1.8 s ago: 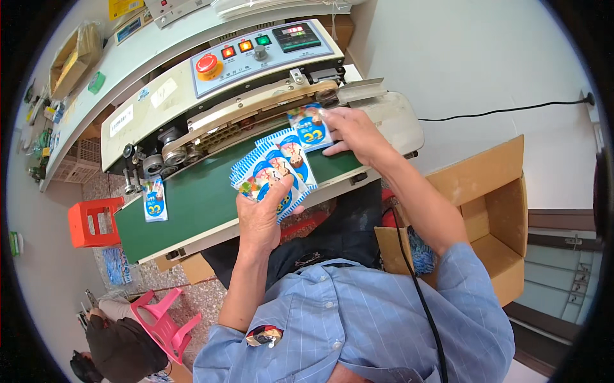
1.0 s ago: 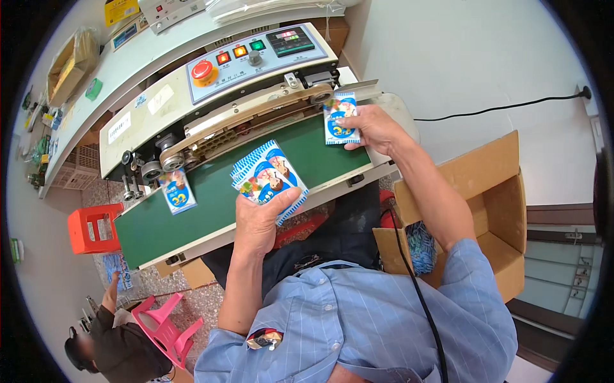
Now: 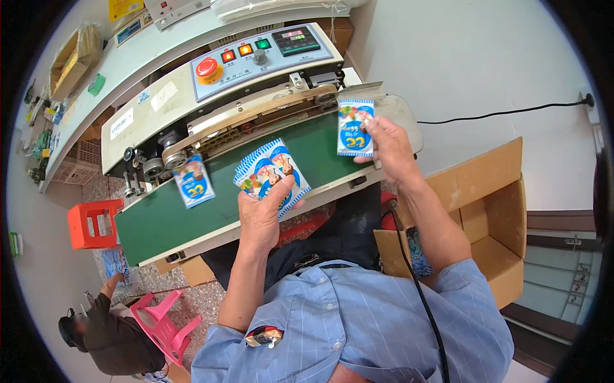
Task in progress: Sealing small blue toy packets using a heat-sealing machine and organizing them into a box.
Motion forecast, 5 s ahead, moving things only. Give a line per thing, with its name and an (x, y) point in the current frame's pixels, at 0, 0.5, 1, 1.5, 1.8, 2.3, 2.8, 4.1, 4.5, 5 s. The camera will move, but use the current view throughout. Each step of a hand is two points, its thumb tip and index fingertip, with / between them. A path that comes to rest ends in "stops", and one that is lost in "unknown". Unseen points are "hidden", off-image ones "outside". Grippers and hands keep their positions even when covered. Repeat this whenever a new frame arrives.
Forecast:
first stack of blue toy packets: (272, 176) (283, 174) (282, 174) (280, 172) (282, 169) (284, 168) (287, 166) hidden hidden hidden
small blue toy packet: (355, 127) (316, 128) (231, 159) (231, 159) (231, 159) hidden hidden hidden hidden hidden
small blue toy packet: hidden hidden (319, 157) (355, 117) (312, 128) (227, 161) (227, 161) hidden hidden hidden
small blue toy packet: hidden hidden hidden hidden hidden (359, 119) (290, 129) hidden hidden hidden
small blue toy packet: hidden hidden hidden hidden hidden hidden hidden (356, 123) (328, 125) (257, 153)
left hand: (290, 180)/(286, 168) (293, 182)/(292, 167) (297, 175)/(293, 164) (290, 176)/(288, 163) (293, 171)/(287, 160) (294, 172)/(302, 163) (304, 173)/(294, 162) (333, 182)/(340, 173) (327, 198)/(336, 191) (337, 216)/(345, 209)
right hand: (366, 120)/(357, 128) (332, 112)/(324, 119) (322, 163)/(307, 164) (358, 113)/(349, 117) (333, 120)/(325, 127) (358, 115)/(350, 115) (330, 130)/(320, 136) (357, 123)/(348, 124) (324, 117)/(320, 120) (485, 201)/(475, 201)

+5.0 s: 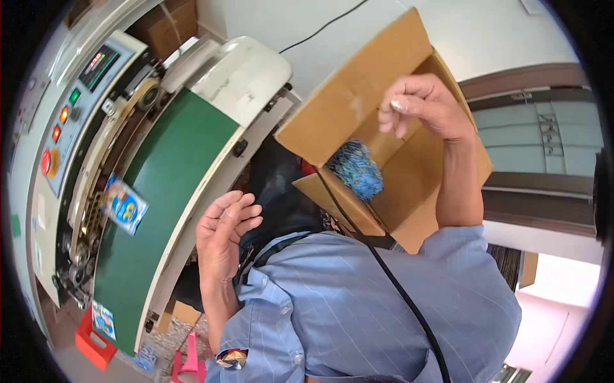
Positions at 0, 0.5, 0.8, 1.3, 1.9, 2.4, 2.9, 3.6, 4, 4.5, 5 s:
second stack of blue toy packets: hidden hidden hidden (370, 136) (325, 181) (212, 180) (148, 203) (138, 213) (137, 204) stops
small blue toy packet: hidden hidden hidden hidden hidden hidden (198, 133) (155, 141) (119, 206) (95, 289) (95, 289)
small blue toy packet: hidden hidden hidden hidden hidden hidden hidden hidden (171, 163) (189, 97) (117, 176)
left hand: (233, 206)/(240, 192) (248, 206)/(254, 195) unknown
right hand: (396, 99)/(384, 103) (357, 150)/(350, 133) (362, 144)/(348, 129) (384, 131)/(379, 126) (344, 164)/(319, 155) (256, 140)/(249, 85) (217, 130)/(207, 123) (167, 125)/(175, 123) (180, 162)/(175, 167) (191, 95)/(188, 97) (172, 170)/(166, 169)

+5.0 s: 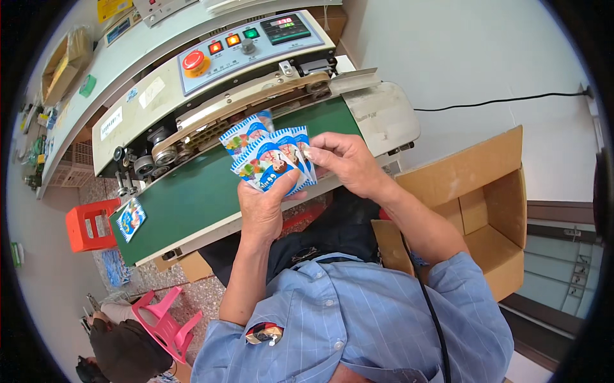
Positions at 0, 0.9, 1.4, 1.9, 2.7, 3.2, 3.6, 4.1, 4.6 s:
second stack of blue toy packets: (264, 156) (271, 155) (270, 155) (271, 156) (272, 150) (275, 153) (285, 146) hidden hidden
small blue toy packet: (300, 153) (339, 107) (263, 135) (177, 179) (177, 179) hidden hidden hidden hidden
small blue toy packet: hidden hidden (305, 153) (357, 109) (233, 149) (233, 149) (233, 149) (233, 149) hidden
small blue toy packet: hidden hidden hidden hidden (330, 129) (322, 115) (251, 143) stops
small blue toy packet: hidden hidden hidden hidden hidden hidden (323, 147) (326, 114) (244, 146)
small blue toy packet: hidden hidden hidden hidden hidden hidden hidden (282, 151) (337, 127)
left hand: (295, 170)/(287, 154) (292, 169)/(289, 154) (301, 173)/(292, 157) (290, 173)/(285, 158) (296, 163)/(290, 152) (297, 166)/(292, 156) (314, 162)/(311, 151) (293, 165)/(304, 162) (337, 171)/(343, 166)
right hand: (313, 150)/(300, 145) (337, 105)/(331, 109) (316, 151)/(305, 154) (368, 103)/(361, 108) (335, 129)/(323, 128) (322, 105)/(317, 111) (328, 140)/(315, 138) (327, 98)/(320, 109) (339, 128)/(328, 129)

